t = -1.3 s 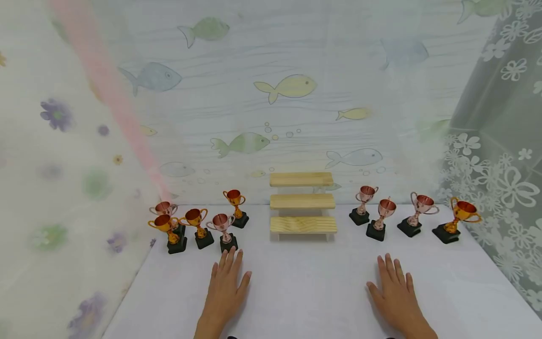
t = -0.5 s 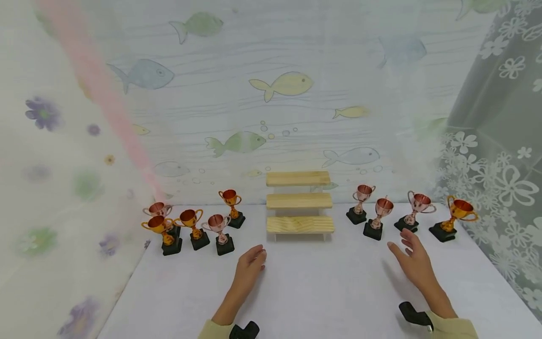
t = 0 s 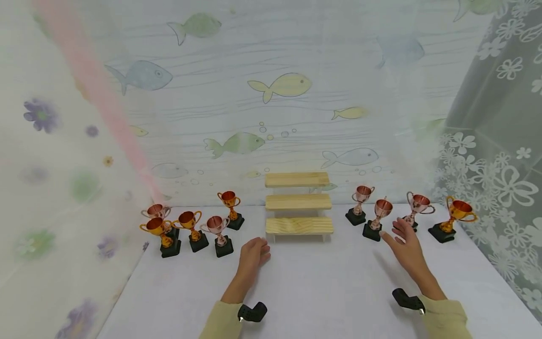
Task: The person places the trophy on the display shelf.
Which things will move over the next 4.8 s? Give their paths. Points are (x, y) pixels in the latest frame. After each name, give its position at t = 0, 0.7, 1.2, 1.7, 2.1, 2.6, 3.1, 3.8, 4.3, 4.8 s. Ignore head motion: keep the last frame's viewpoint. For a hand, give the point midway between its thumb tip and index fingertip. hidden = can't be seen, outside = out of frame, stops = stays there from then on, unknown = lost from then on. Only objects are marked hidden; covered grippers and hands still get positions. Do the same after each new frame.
rose-gold trophy with black base: (378, 220) (378, 220) (377, 220) (376, 220) (374, 218) (370, 220) (351, 226) (332, 215) (316, 203) (304, 177)
right hand: (387, 224) (382, 214) (379, 211) (377, 209) (378, 207) (374, 210) (355, 215) (333, 202) (318, 187) (306, 162)

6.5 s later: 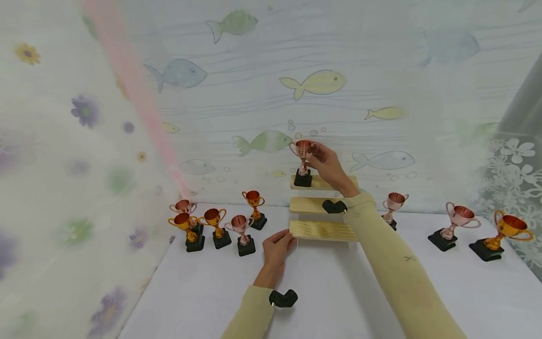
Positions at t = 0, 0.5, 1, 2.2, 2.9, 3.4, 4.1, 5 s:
rose-gold trophy with black base: (391, 211) (391, 211) (391, 211) (391, 211) (400, 219) (399, 219) (395, 203) (352, 180)
right hand: (304, 151) (308, 153) (336, 161) (393, 194) (395, 200) (397, 202) (395, 186) (351, 163)

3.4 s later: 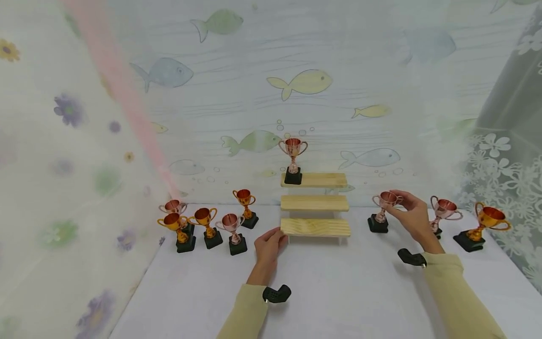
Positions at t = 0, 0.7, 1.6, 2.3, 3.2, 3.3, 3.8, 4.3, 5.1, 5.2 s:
rose-gold trophy with black base: (383, 212) (378, 195) (337, 175) (324, 167) (315, 162) stops
right hand: (384, 198) (381, 181) (338, 160) (324, 152) (313, 146) (314, 146) (329, 150) (370, 159) (422, 183) (422, 185)

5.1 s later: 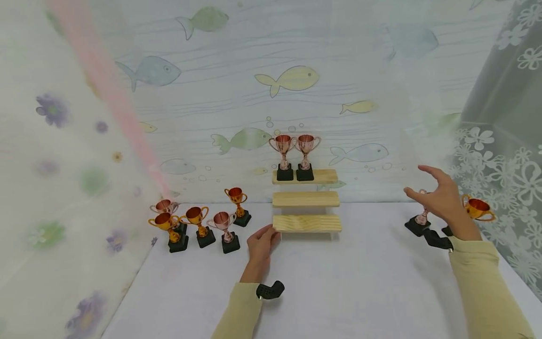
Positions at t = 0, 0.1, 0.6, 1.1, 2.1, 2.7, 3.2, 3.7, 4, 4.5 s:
rose-gold trophy with black base: (422, 218) (422, 218) (422, 218) (421, 213) (419, 216) (401, 214) (373, 202) (355, 180) (349, 166) (337, 160)
right hand: (410, 177) (410, 180) (415, 186) (421, 198) (426, 205) (406, 200) (380, 188) (364, 166) (359, 152) (345, 148)

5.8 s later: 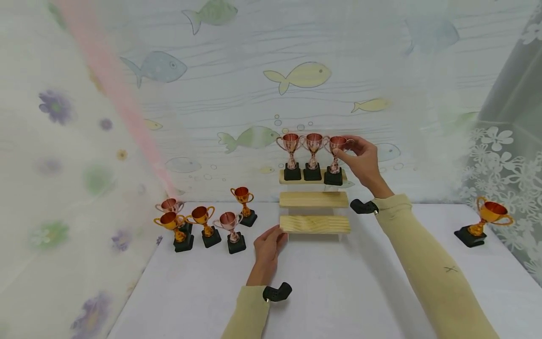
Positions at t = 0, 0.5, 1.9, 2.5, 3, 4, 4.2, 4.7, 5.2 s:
right hand: (336, 145) (331, 145) (328, 145) (332, 143) (333, 143) (407, 179) (430, 190) (507, 207) (508, 215)

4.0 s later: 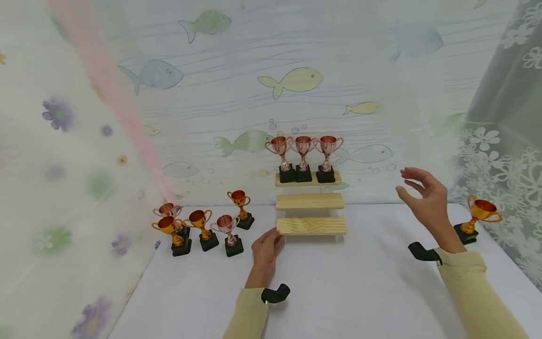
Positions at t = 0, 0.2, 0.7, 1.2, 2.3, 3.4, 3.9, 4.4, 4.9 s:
gold trophy with black base: (473, 221) (473, 221) (473, 221) (473, 221) (459, 224) (358, 213) (322, 204) (323, 187) (324, 183)
right hand: (398, 179) (421, 189) (495, 204) (498, 212) (463, 208) (362, 198) (325, 192) (323, 175) (325, 169)

